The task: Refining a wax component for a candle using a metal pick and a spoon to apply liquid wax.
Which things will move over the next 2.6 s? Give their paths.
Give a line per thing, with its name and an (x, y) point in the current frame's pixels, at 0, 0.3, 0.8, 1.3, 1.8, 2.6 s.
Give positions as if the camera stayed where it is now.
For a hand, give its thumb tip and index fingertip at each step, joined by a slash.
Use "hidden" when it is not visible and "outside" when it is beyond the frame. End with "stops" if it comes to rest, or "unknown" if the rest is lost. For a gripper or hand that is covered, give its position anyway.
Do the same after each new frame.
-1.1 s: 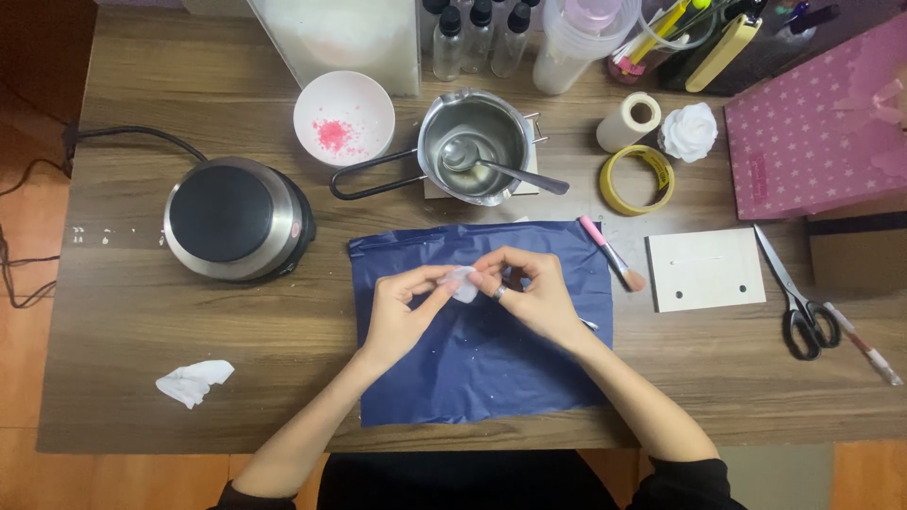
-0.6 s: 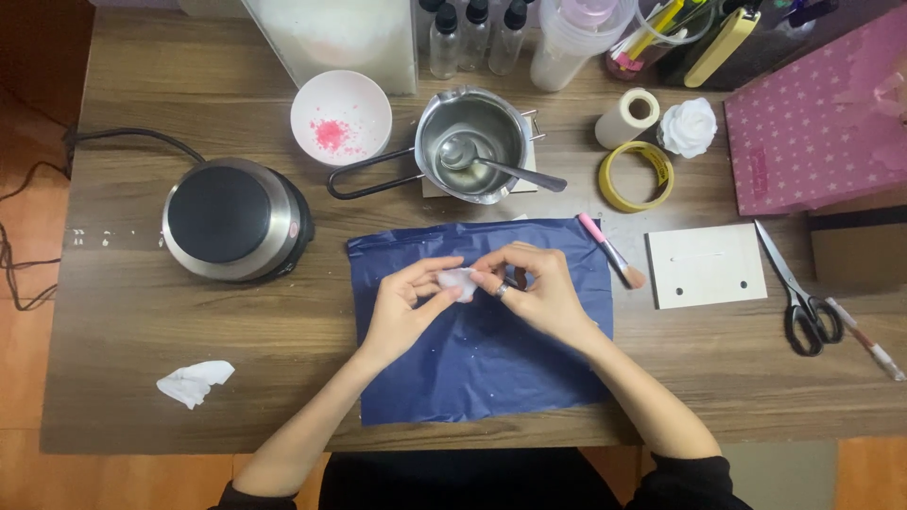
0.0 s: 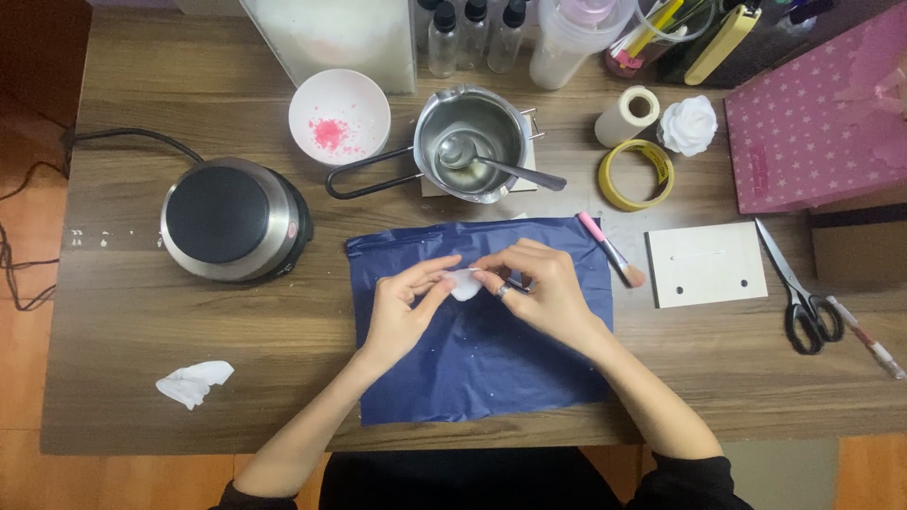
left hand: (453, 281)/(461, 260) (450, 281)/(460, 272) (455, 285)/(463, 269) (454, 285)/(466, 278) stops
right hand: (476, 273)/(473, 269) (473, 275)/(473, 269) (474, 271)/(476, 266) (475, 272)/(477, 267) (478, 274)/(475, 271) (582, 228)/(586, 204)

